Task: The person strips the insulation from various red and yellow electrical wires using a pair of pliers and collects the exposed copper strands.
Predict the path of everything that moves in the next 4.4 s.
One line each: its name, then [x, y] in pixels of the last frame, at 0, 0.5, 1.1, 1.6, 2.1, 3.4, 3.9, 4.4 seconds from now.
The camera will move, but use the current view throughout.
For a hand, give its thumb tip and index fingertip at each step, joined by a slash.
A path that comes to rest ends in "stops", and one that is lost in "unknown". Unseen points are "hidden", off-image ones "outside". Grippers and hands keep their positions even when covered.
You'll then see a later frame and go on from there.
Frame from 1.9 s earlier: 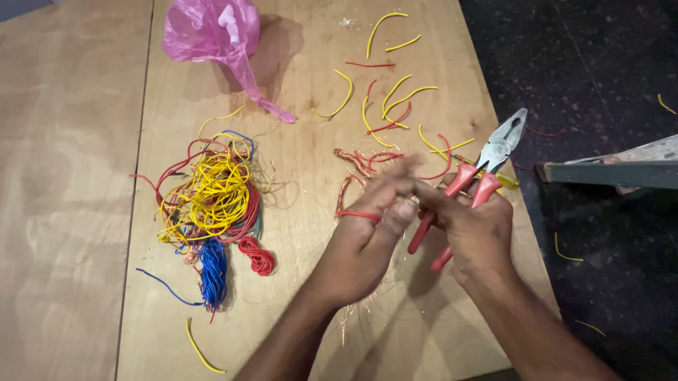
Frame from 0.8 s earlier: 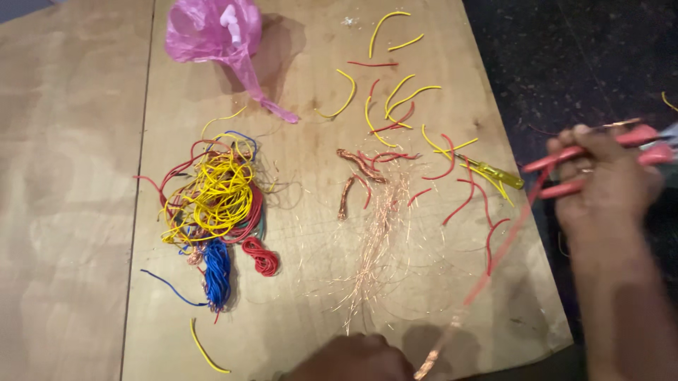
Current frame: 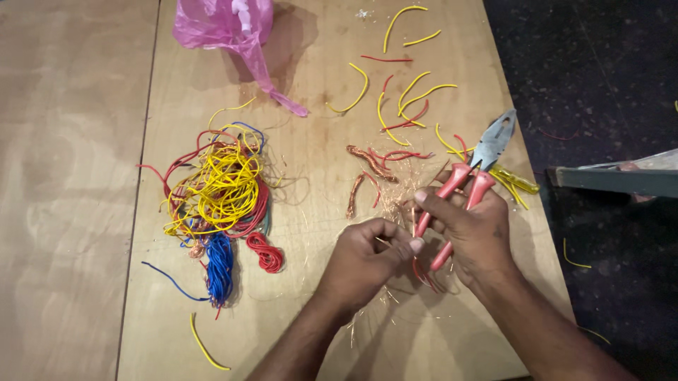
red-handled pliers: [472, 178] [449, 202] [442, 235] [528, 178] [525, 182] [471, 182] [453, 200] [416, 245]
partly stripped red wire: [414, 249] [389, 223] [365, 209] [297, 184] [289, 191] [214, 197] [347, 255] [352, 256]
left hand: [414, 245]/[410, 251] [381, 208]/[386, 206] [334, 183]/[337, 182] [236, 156]/[248, 152] [205, 162]/[228, 156] [115, 148]/[141, 142] [359, 210]/[366, 210] [356, 202]/[363, 212]
right hand: [423, 196]/[439, 180] [420, 227]/[426, 224] [414, 246]/[417, 251] [511, 168]/[512, 160] [513, 170]/[519, 162] [448, 216]/[443, 197] [443, 224]/[436, 214] [408, 269]/[404, 268]

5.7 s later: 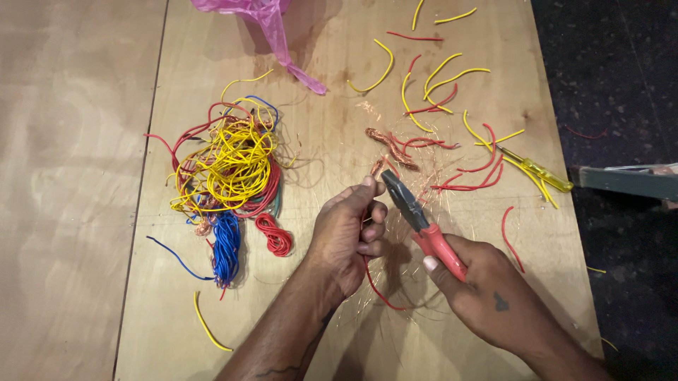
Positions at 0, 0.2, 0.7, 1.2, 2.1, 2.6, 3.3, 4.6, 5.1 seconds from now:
red-handled pliers: [428, 235] [434, 232] [482, 208] [438, 229] [433, 227] [432, 226] [433, 233] stops
partly stripped red wire: [367, 238] [368, 232] [387, 251] [381, 239] [381, 237] [383, 237] [383, 235] [380, 240] [380, 241]
left hand: [368, 180]/[377, 194] [379, 184]/[388, 197] [390, 199]/[404, 213] [377, 191]/[392, 201] [374, 191]/[388, 203] [374, 190]/[391, 203] [381, 191]/[385, 200] [383, 201]/[381, 209] [382, 200]/[381, 209]
right hand: [420, 260]/[416, 241] [424, 262]/[419, 242] [475, 223]/[464, 223] [430, 253]/[421, 240] [425, 256]/[417, 242] [423, 255]/[412, 239] [420, 259]/[413, 240] [423, 266]/[421, 252] [422, 265]/[425, 263]

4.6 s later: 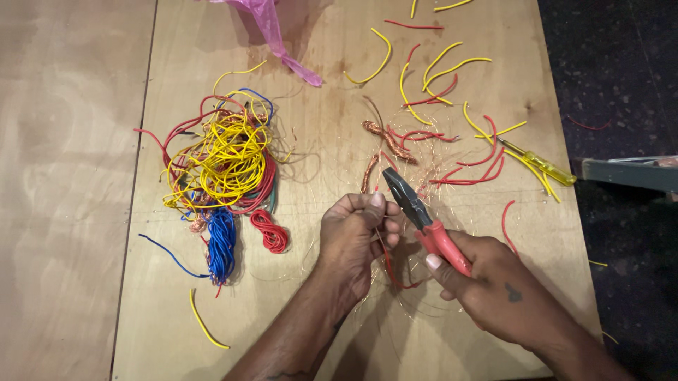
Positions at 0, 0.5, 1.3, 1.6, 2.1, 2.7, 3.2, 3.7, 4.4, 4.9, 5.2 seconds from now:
red-handled pliers: [430, 231] [431, 230] [431, 229] [432, 230] [429, 232] [430, 232] [429, 232] [434, 234] [434, 225] [443, 200] [449, 193]
partly stripped red wire: [379, 235] [379, 235] [381, 234] [382, 234] [377, 231] [379, 231] [379, 232] [387, 234] [389, 237] [392, 242] [397, 247]
left hand: [382, 195]/[381, 203] [381, 193]/[380, 203] [384, 195]/[384, 202] [385, 196]/[384, 202] [377, 191]/[375, 199] [377, 189]/[375, 198] [378, 191]/[375, 198] [388, 193]/[393, 206] [392, 197]/[398, 211] [398, 202]/[401, 215] [406, 207]/[407, 222]
right hand: [423, 260]/[422, 246] [422, 260]/[426, 258] [422, 260]/[420, 238] [423, 260]/[420, 237] [419, 263]/[413, 245] [424, 265]/[415, 251] [421, 263]/[415, 249] [419, 258]/[416, 261] [425, 247]/[418, 252] [433, 215]/[423, 218] [438, 205]/[432, 218]

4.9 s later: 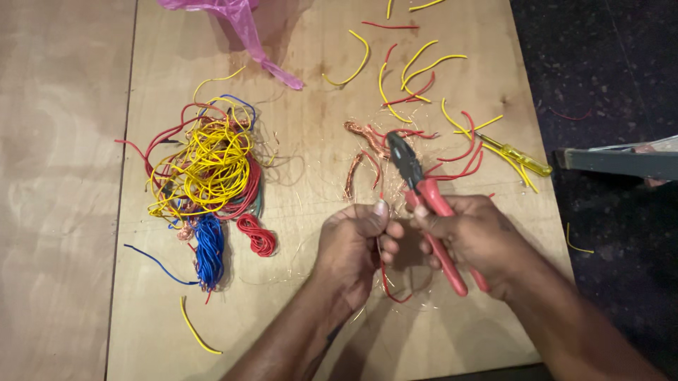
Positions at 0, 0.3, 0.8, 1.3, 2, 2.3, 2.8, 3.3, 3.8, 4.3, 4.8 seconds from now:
red-handled pliers: [427, 199] [433, 192] [634, 151] [427, 216] [451, 232] [435, 227] [417, 218] [416, 229] [400, 229] [405, 212] [518, 146]
partly stripped red wire: [379, 243] [384, 247] [414, 289] [353, 262] [282, 261] [336, 264] [339, 264] [338, 259] [345, 257] [353, 259] [408, 264]
left hand: [383, 203]/[387, 215] [391, 208]/[392, 223] [413, 303]/[416, 293] [353, 219]/[357, 229] [264, 204]/[278, 210] [332, 217]/[342, 233] [340, 220]/[345, 233] [340, 217]/[343, 231] [349, 213]/[357, 230] [362, 219]/[372, 233] [413, 261]/[408, 270]
right hand: [418, 214]/[409, 218] [423, 204]/[417, 218] [599, 130]/[611, 148] [423, 233]/[418, 237] [463, 262]/[455, 254] [444, 266]/[438, 259] [421, 253]/[408, 246] [418, 264]/[413, 255] [398, 252]/[388, 248] [401, 231]/[392, 234] [504, 154]/[494, 161]

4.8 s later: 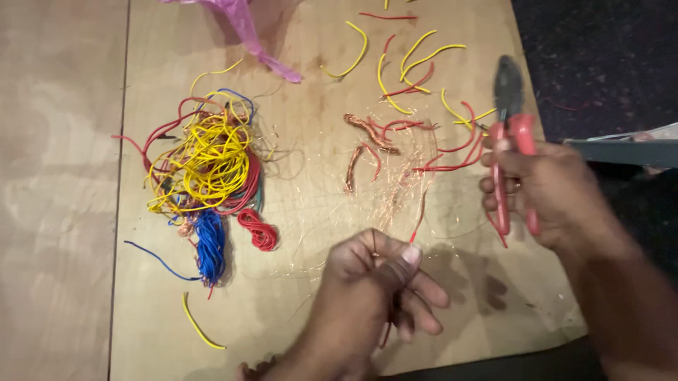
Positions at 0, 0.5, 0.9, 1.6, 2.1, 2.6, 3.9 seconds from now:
red-handled pliers: [512, 138] [480, 163] [418, 206] [406, 224] [406, 230] stops
partly stripped red wire: [405, 259] [292, 215] [346, 237] [338, 224] [337, 223] [341, 229] [341, 220]
left hand: [410, 256]/[405, 265] [280, 217]/[297, 232] [350, 221]/[350, 238] [340, 206]/[334, 213] [340, 207]/[335, 212] [337, 203]/[339, 209] [343, 206]/[339, 211]
right hand: [497, 146]/[488, 154] [482, 182]/[461, 176] [418, 227]/[419, 235] [411, 251]/[410, 256] [416, 259]/[411, 254] [400, 261]/[389, 252] [403, 265]/[399, 262]

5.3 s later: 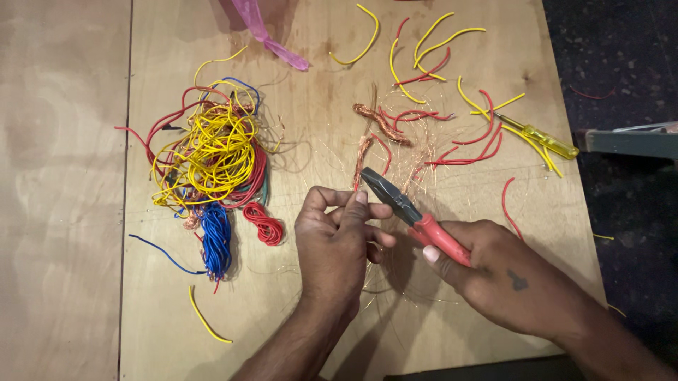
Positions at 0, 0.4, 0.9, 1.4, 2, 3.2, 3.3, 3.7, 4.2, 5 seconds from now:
red-handled pliers: [422, 223] [418, 225] [420, 229] [421, 228] [459, 190] [451, 210] [444, 215] [432, 218] stops
partly stripped red wire: [357, 210] [356, 208] [355, 207] [360, 204] [394, 215] [336, 227] [342, 227] [353, 228] [352, 226] [355, 219]
left hand: [361, 196]/[354, 200] [359, 194]/[354, 200] [358, 194]/[353, 200] [365, 188]/[360, 196] [396, 212]/[395, 221] [337, 196]/[342, 205] [344, 198]/[352, 204] [358, 199]/[360, 203] [357, 199]/[358, 201] [363, 203]/[358, 204]
right hand: [422, 257]/[408, 237] [410, 259]/[388, 243] [414, 254]/[401, 258] [414, 246]/[407, 252] [457, 198]/[440, 209] [456, 232]/[459, 243] [464, 259]/[446, 244] [436, 248]/[424, 249] [436, 246]/[437, 246] [431, 243]/[420, 235]

